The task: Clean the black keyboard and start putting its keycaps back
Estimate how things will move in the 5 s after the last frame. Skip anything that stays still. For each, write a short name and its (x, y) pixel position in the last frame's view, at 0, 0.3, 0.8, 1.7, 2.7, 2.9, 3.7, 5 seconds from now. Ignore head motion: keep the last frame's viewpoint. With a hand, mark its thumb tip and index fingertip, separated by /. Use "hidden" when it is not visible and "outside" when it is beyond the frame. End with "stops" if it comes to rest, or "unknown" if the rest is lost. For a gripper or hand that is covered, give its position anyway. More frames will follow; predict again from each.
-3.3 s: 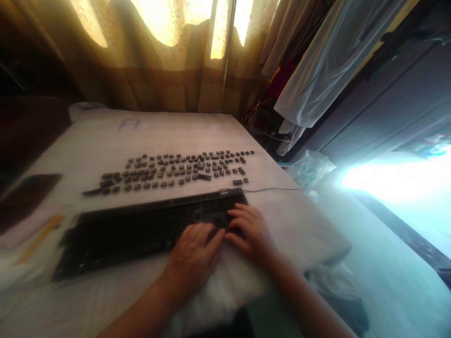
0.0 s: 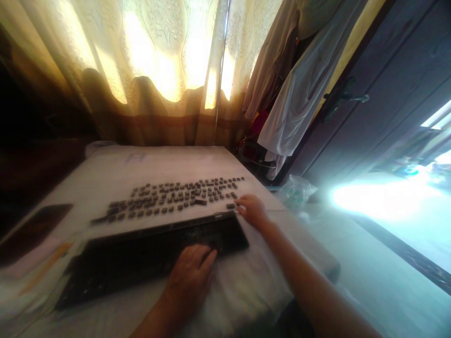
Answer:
long black keycap: (230, 206) (230, 205) (234, 201) (234, 246) (233, 247) (231, 247) (231, 246) (240, 234)
left hand: (206, 266)/(217, 253) (207, 266)/(217, 253) (208, 266)/(218, 253) (217, 275)/(226, 268) (226, 281)/(235, 267) (228, 281)/(234, 267) (229, 281)/(233, 264) (226, 275)/(230, 268)
right hand: (238, 206)/(233, 203) (233, 207)/(231, 204) (235, 204)/(233, 203) (234, 250)/(230, 246) (236, 249)/(231, 246) (234, 249)/(230, 246) (234, 248)/(230, 244) (238, 236)/(236, 236)

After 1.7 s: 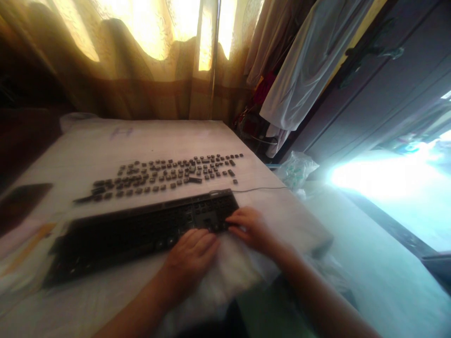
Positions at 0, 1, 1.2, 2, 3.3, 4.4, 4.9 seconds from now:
long black keycap: (229, 223) (227, 224) (225, 225) (225, 223) (235, 213) (229, 222) (228, 222)
left hand: (211, 252)/(220, 245) (220, 256)/(229, 243) (221, 256)/(228, 243) (223, 256)/(227, 240) (219, 252)/(224, 244) stops
right hand: (229, 226)/(225, 223) (231, 226)/(226, 223) (229, 226)/(224, 223) (229, 225)/(225, 222) (233, 214)/(231, 214) (230, 226)/(226, 223) (230, 226)/(225, 224)

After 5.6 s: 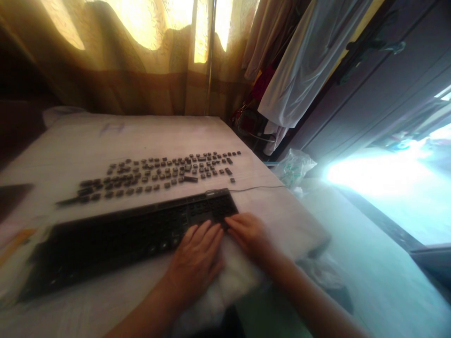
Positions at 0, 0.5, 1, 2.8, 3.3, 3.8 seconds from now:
small square black keycap: (233, 180) (233, 180) (233, 180) (232, 180) (239, 190) (240, 216)
left hand: (224, 258)/(223, 232) (225, 256)/(224, 232) (224, 254)/(224, 232) (208, 246)/(219, 233) (207, 247)/(219, 234) (212, 247)/(220, 235)
right hand: (231, 228)/(222, 221) (228, 234)/(224, 218) (228, 237)/(224, 219) (230, 182)/(231, 177) (240, 192)/(237, 190) (240, 220)/(236, 216)

